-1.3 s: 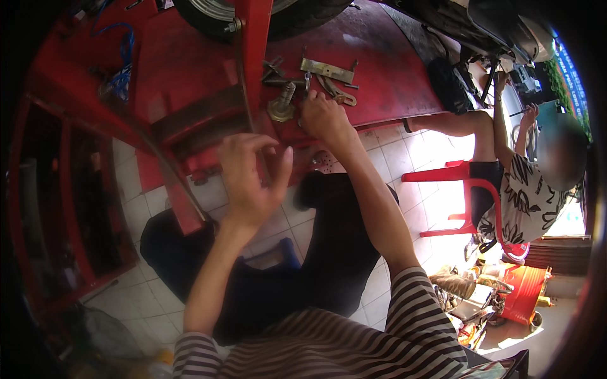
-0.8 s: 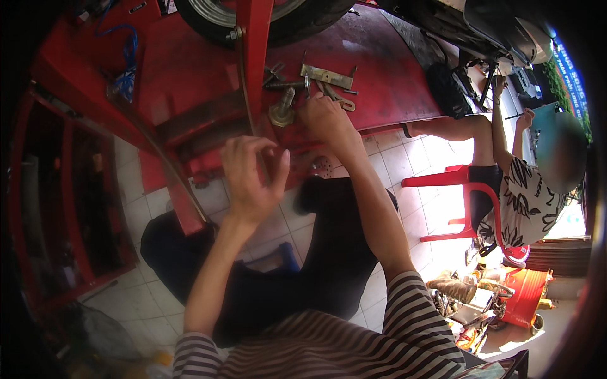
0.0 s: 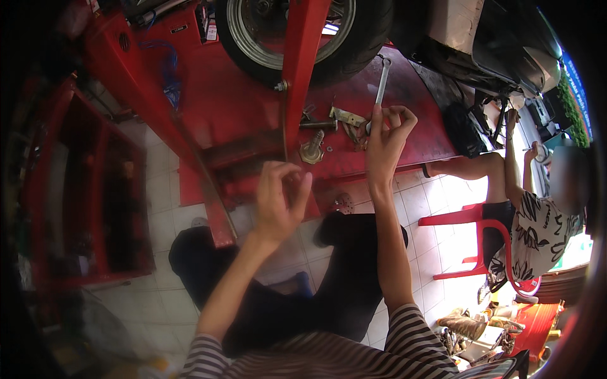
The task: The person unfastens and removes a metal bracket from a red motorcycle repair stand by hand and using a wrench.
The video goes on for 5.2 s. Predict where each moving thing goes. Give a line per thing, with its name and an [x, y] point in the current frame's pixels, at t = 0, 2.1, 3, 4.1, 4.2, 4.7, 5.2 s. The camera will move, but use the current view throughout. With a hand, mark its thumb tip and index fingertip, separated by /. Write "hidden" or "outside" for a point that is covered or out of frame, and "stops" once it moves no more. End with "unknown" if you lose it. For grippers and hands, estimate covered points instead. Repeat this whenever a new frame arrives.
silver combination wrench: [380, 92] [268, 159] [270, 156] [267, 157] [272, 156] [271, 156] [267, 153]
left hand: [305, 174]/[296, 166] [258, 123]/[270, 160] [258, 114]/[268, 132] [251, 118]/[254, 97] [252, 116]/[258, 95] [253, 112]/[260, 98] [252, 119]/[257, 93]
right hand: [376, 108]/[389, 109] [278, 195]/[259, 190] [272, 193]/[260, 180] [264, 175]/[266, 172] [264, 177]/[265, 171] [271, 185]/[260, 176] [266, 192]/[254, 184]

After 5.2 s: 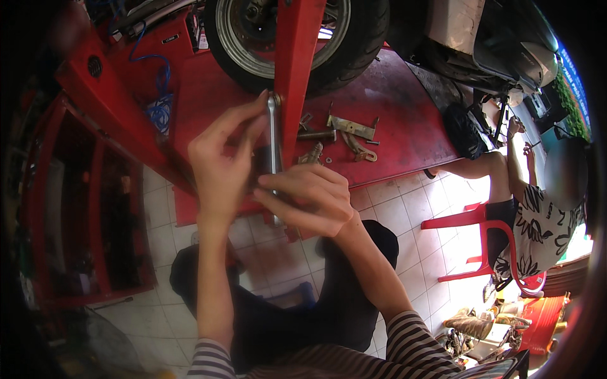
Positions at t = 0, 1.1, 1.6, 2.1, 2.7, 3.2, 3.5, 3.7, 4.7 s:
silver combination wrench: [274, 159] [282, 160] [291, 155] [289, 155] [285, 151] [285, 130] [286, 125] [286, 119] [290, 151]
small steel hex nut: [273, 101] [277, 99] [277, 95] [281, 92] stops
left hand: [257, 123]/[262, 96] [270, 150]/[282, 131] [284, 138]/[290, 124] [285, 133]/[293, 120] [278, 135]/[285, 121] [282, 165]/[291, 143] [283, 164]/[293, 142] [288, 162]/[292, 144] [290, 155]/[292, 141]
right hand: [274, 200]/[262, 192] [304, 167]/[308, 146] [291, 125]/[299, 95] [291, 124]/[300, 94] [297, 170]/[286, 166] [280, 195]/[269, 191] [285, 199]/[272, 190] [280, 205]/[267, 199] [303, 96]/[298, 81]

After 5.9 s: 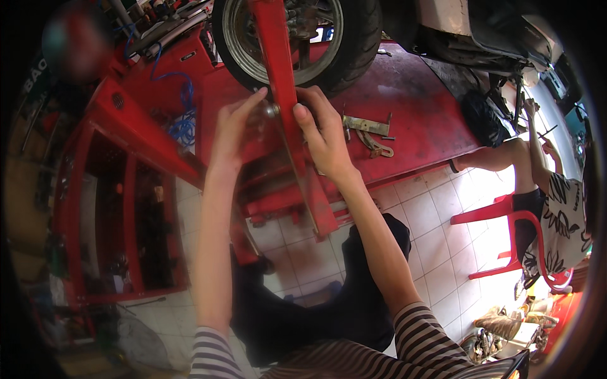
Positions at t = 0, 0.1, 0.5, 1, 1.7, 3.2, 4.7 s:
silver combination wrench: [269, 111] [270, 119] [246, 136] [225, 143] [255, 158] [246, 148] [352, 98]
left hand: [263, 90]/[267, 101] [264, 104]/[274, 111] [229, 119]/[248, 128] [236, 139]/[233, 135] [266, 159]/[260, 151] [228, 137]/[249, 140] [244, 127]/[256, 126]
right hand: [292, 108]/[289, 92] [292, 107]/[289, 94] [293, 110]/[290, 97] [293, 110]/[290, 96] [290, 111]/[289, 96] [295, 109]/[293, 96] [410, 100]/[391, 109]

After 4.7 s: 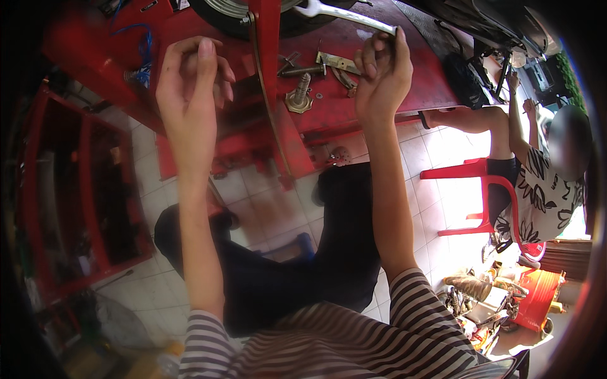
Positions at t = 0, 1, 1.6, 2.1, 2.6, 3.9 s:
silver combination wrench: [347, 15] [329, 92] stops
small steel hex nut: [247, 18] [218, 64] [218, 62] [221, 54] [224, 54] [213, 63]
left hand: [211, 42]/[225, 45] [221, 73]/[214, 64] [219, 67]/[214, 59] [223, 56]/[219, 52] [220, 39]/[236, 78] [215, 63]/[228, 81]
right hand: [405, 36]/[383, 42] [325, 59]/[341, 52] [279, 52]/[288, 39] [277, 47]/[284, 37] [279, 55]/[275, 29] [264, 73]/[259, 50]

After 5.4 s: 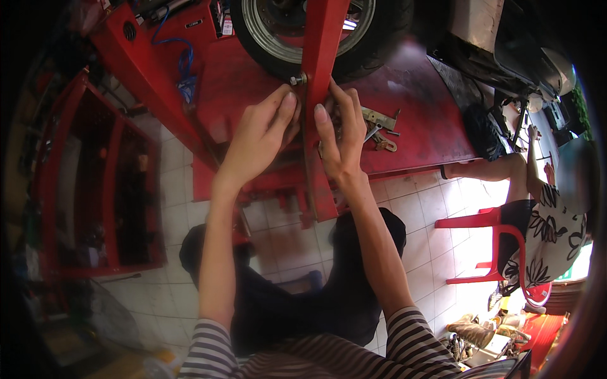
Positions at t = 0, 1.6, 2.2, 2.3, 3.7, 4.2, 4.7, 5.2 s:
left hand: [295, 92]/[296, 111] [291, 95]/[283, 77] [300, 82]/[294, 73] [300, 82]/[295, 73] [295, 81]/[291, 69] stops
right hand: [314, 109]/[328, 73] [357, 131]/[363, 125] [334, 95]/[339, 77] [334, 95]/[340, 76] [336, 94]/[347, 82] [336, 95]/[349, 81] [329, 102]/[342, 92] [321, 108]/[338, 99]

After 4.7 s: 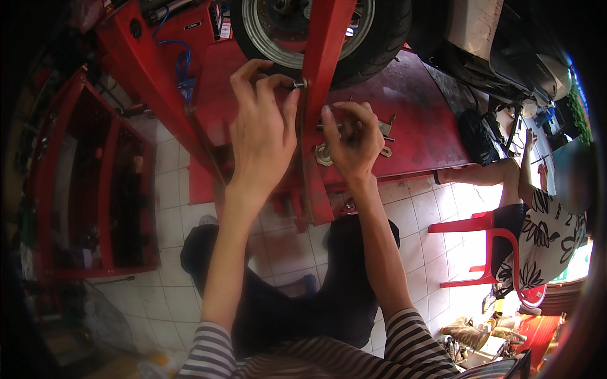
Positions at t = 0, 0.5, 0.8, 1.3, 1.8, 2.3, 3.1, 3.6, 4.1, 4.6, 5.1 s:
flat metal washer: [296, 85] [294, 85] [295, 86] [296, 83] [308, 83] [289, 99] [282, 177] hidden hidden hidden hidden
left hand: [295, 93]/[283, 78] [296, 93]/[285, 80] [295, 94]/[286, 81] [296, 95]/[288, 78] [307, 93]/[301, 79] [287, 113]/[287, 100] [268, 187]/[276, 173] [279, 168]/[272, 158] [273, 158]/[262, 151] [275, 155]/[262, 149] [280, 157]/[269, 145]
right hand: [324, 110]/[337, 100] [317, 116]/[333, 107] [316, 117]/[331, 106] [300, 121]/[335, 82] [296, 132]/[317, 110] [337, 121]/[357, 91] [271, 181]/[275, 168] [352, 109]/[355, 114] [342, 135]/[343, 128] [355, 107]/[358, 101] [343, 101]/[357, 90]

